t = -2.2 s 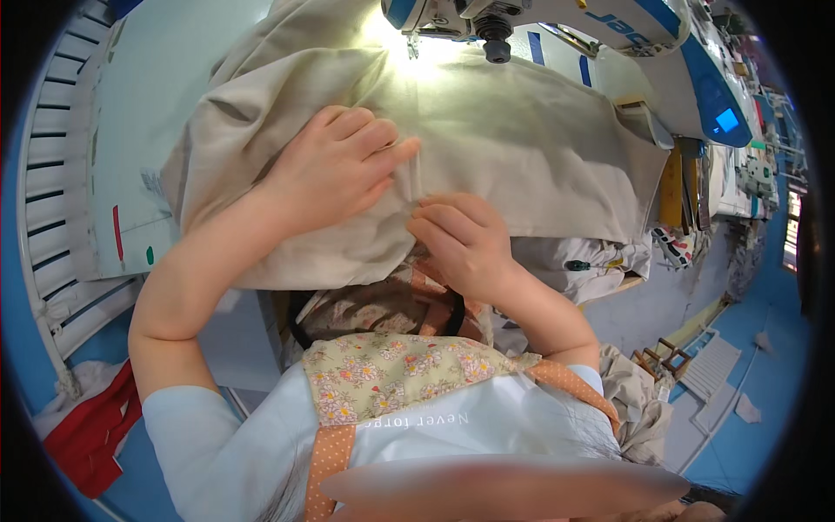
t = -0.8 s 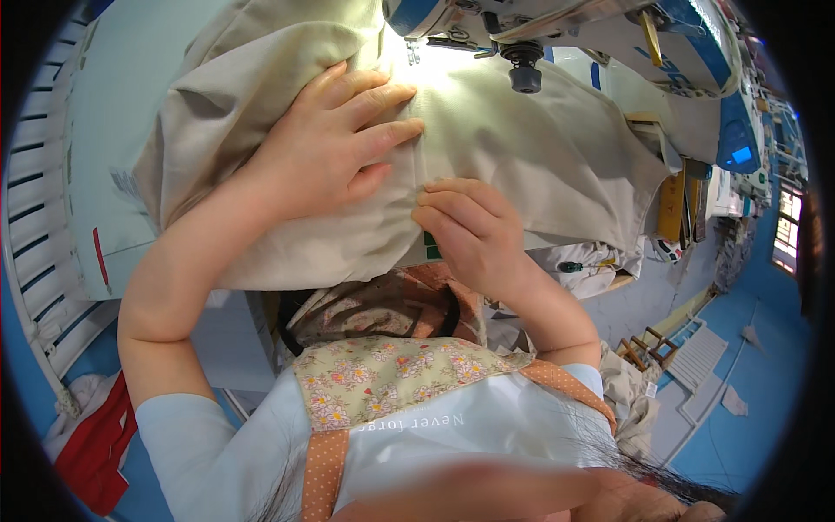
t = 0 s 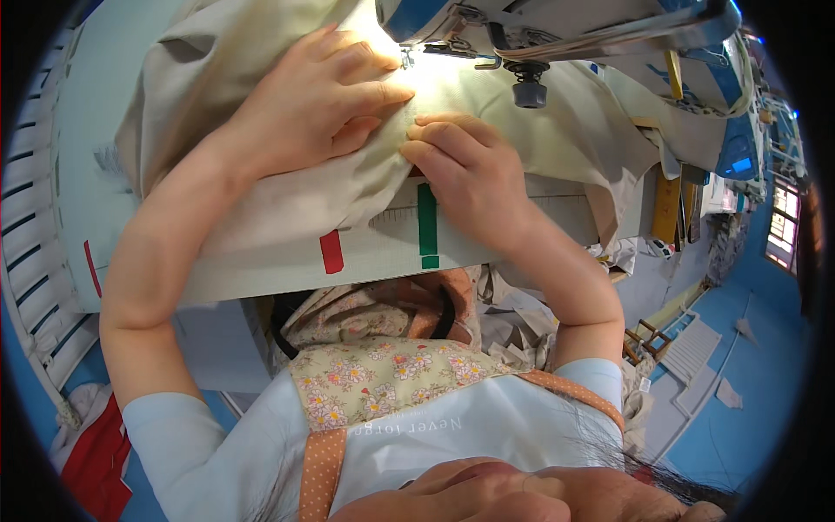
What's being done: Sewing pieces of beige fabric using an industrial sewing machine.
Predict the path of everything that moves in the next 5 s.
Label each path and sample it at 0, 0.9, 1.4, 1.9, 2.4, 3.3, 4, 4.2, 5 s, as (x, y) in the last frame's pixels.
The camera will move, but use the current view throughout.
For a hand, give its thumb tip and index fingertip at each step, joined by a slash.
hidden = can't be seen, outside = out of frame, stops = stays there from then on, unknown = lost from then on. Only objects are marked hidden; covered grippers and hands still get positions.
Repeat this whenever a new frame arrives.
beige fabric cover with label: (378, 117) (374, 95) (357, 88) (305, 53) (287, 54) (246, 47) (242, 56) (247, 55) (272, 18)
left hand: (360, 116)/(410, 93) (366, 190)/(402, 152) (371, 182)/(402, 145) (369, 159)/(404, 107) (359, 161)/(406, 108) (359, 106)/(391, 67) (361, 104)/(397, 67) (368, 105)/(397, 73) (385, 103)/(388, 54)
right hand: (429, 170)/(409, 150) (437, 193)/(422, 163) (440, 184)/(419, 159) (443, 145)/(418, 117) (439, 142)/(413, 110) (453, 91)/(460, 78) (459, 87)/(474, 76) (462, 84)/(483, 72) (578, 99)/(594, 88)

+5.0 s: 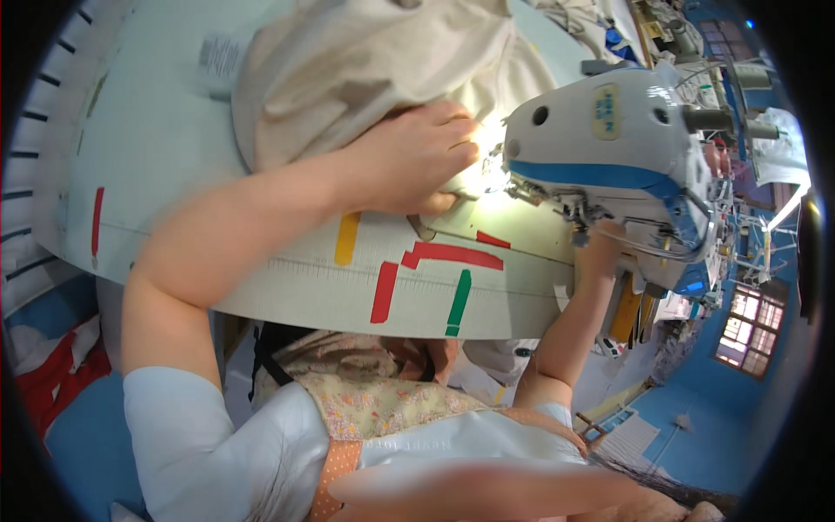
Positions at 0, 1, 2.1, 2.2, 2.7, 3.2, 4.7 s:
beige fabric cover with label: (385, 72) (283, 395) (527, 521) outside (535, 520) outside outside
left hand: (448, 191)/(466, 152) (271, 465)/(293, 433) (356, 155)/(372, 145) (359, 160)/(375, 150) (351, 154)/(367, 144) (370, 211)/(387, 204) (552, 332)/(565, 331)
right hand: (576, 217)/(591, 210) (297, 350)/(274, 341) outside outside (528, 508)/(524, 513) (546, 493)/(552, 498) (654, 257)/(655, 254)

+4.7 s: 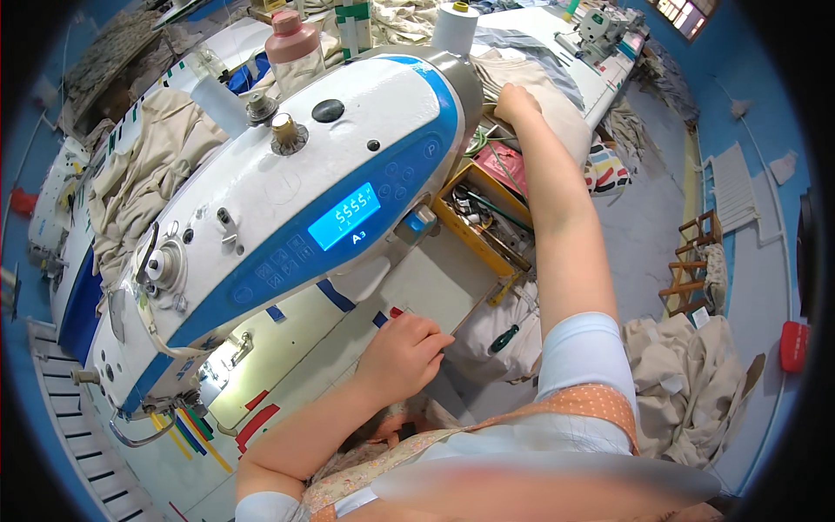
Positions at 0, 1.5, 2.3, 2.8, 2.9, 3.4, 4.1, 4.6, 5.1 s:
stack of folded beige fabric pieces: (528, 85) (641, 207) (611, 379) (580, 439) (583, 434) (580, 440) (480, 458) (470, 461) (439, 460)
stack of folded beige fabric pieces: (528, 76) (656, 175) (608, 349) (591, 405) (595, 397) (588, 393) (511, 437) (561, 397) (588, 270)
left hand: (437, 356)/(446, 343) (427, 336)/(431, 334) (500, 448)/(516, 437) (527, 472)/(549, 438) (528, 462)/(542, 430) (539, 467)/(544, 411) (485, 478)/(483, 430) (463, 480)/(463, 430) (432, 478)/(428, 429)
right hand: (506, 103)/(506, 98) (713, 175)/(711, 163) (681, 319)/(670, 302) (640, 405)/(631, 391) (643, 404)/(635, 389) (629, 429)/(624, 412) (500, 490)/(503, 451) (606, 392)/(611, 372) (569, 321)/(573, 305)

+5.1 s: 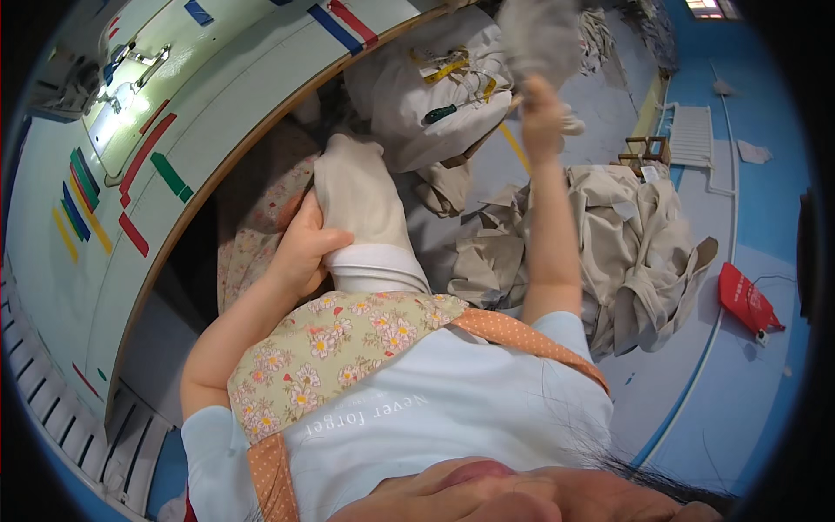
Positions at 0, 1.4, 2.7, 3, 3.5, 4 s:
stack of folded beige fabric pieces: (363, 215) (532, 65) hidden hidden hidden hidden
left hand: (352, 235)/(350, 176) (474, 111)/(477, 107) (31, 138)/(31, 141) (72, 57)/(77, 53) (87, 33)/(91, 28) (66, 69)/(71, 71)
right hand: (516, 95)/(522, 78) (548, 116)/(557, 98) (121, 237)/(116, 237) (122, 244)/(115, 244) (124, 243)/(117, 243) (120, 237)/(114, 236)

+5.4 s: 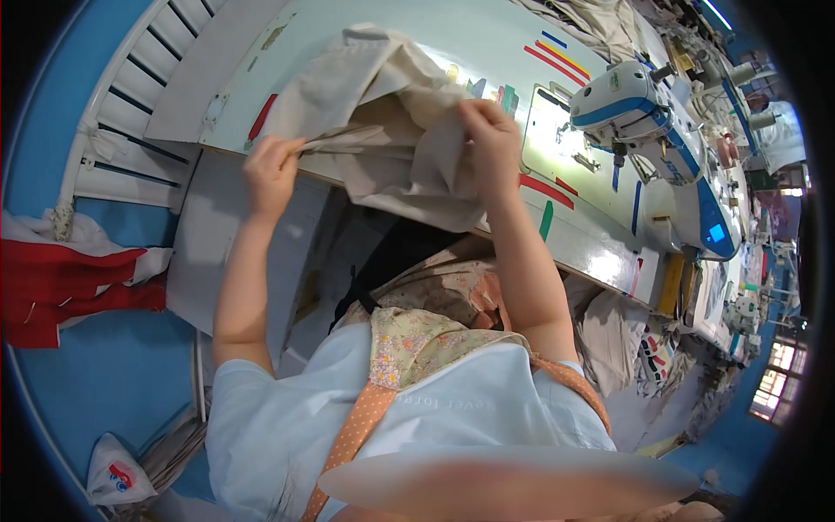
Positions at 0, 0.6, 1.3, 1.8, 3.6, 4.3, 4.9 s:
beige fabric cover with white strip: (385, 130) (400, 261) (504, 231) (438, 126) (487, 155) (564, 198) (414, 160)
left hand: (296, 152)/(302, 141) (399, 108)/(392, 77) (308, 103)/(337, 100) (288, 27)/(308, 17) (348, 108)/(340, 75) (341, 13)/(342, 9) (462, 240)/(467, 227)
right hand: (463, 107)/(458, 113) (549, 147)/(539, 147) (569, 171)/(557, 154) (571, 171)/(579, 158) (523, 160)/(533, 160) (556, 96)/(562, 79) (533, 173)/(535, 156)

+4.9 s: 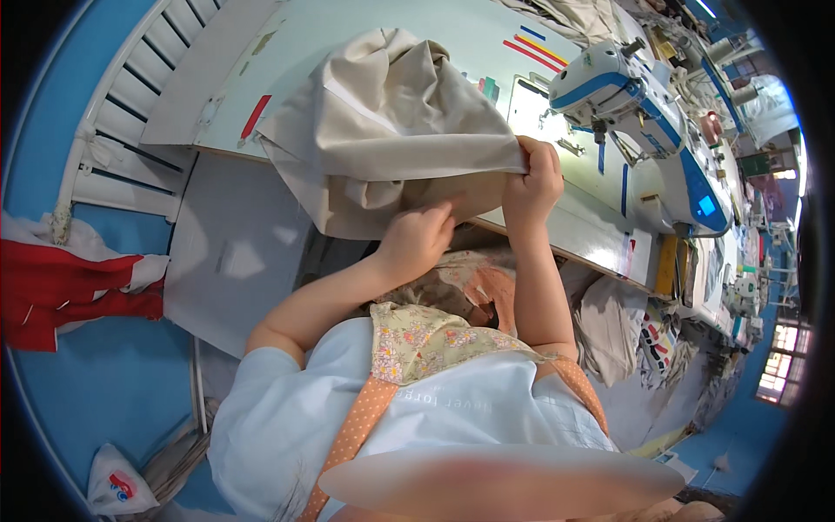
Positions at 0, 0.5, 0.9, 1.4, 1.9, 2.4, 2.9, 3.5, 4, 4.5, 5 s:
beige fabric cover with white strip: (391, 130) (406, 119) (337, 117) (396, 158) (423, 166) (422, 162) (432, 157) (427, 151) (424, 153) stops
left hand: (451, 227)/(455, 214) (447, 81)/(422, 30) (394, 73)/(356, 31) (419, 51)/(417, 46) (475, 164)/(489, 128) (502, 127)/(499, 116) (512, 128)/(520, 124) (514, 129)/(522, 121) (516, 129)/(520, 119) (511, 122)/(514, 118) (505, 116)/(510, 116)
right hand: (516, 156)/(516, 139) (500, 178)/(519, 159) (447, 200)/(451, 181) (478, 211)/(485, 190) (519, 206)/(532, 178) (494, 178)/(507, 153) (496, 182)/(512, 158) (501, 186)/(512, 159) (511, 159)/(519, 154) (508, 160)/(520, 162) (506, 174)/(510, 160)

